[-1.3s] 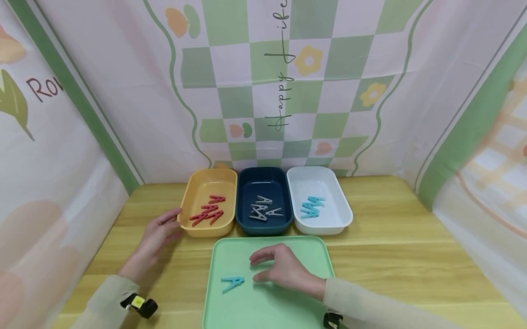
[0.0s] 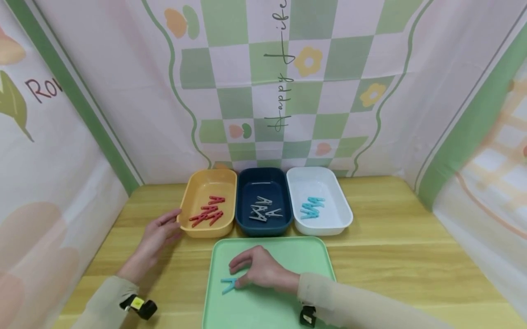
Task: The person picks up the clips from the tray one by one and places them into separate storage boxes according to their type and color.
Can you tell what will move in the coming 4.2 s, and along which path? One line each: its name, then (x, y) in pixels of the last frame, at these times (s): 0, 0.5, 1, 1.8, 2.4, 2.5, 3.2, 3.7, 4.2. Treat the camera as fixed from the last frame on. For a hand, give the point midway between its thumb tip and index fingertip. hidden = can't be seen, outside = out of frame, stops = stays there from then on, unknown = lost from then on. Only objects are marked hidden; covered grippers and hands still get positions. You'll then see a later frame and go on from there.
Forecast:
light blue clothespin: (231, 283) (233, 283) (234, 283) (244, 272) (262, 255) (265, 252) (302, 215) (324, 204) (328, 203)
right hand: (243, 277) (245, 280) (247, 279) (257, 268) (276, 250) (279, 248) (314, 213) (338, 202) (344, 200)

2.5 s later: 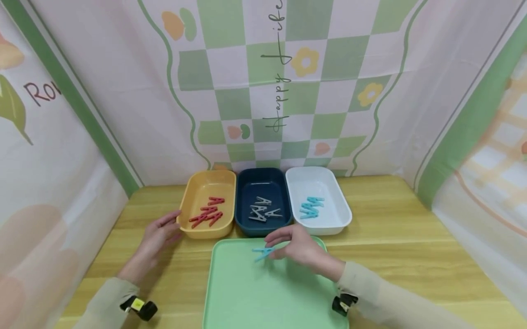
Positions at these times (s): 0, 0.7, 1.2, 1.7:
light blue clothespin: (264, 252) (300, 215) (323, 204) (327, 202)
right hand: (279, 248) (313, 213) (337, 202) (343, 200)

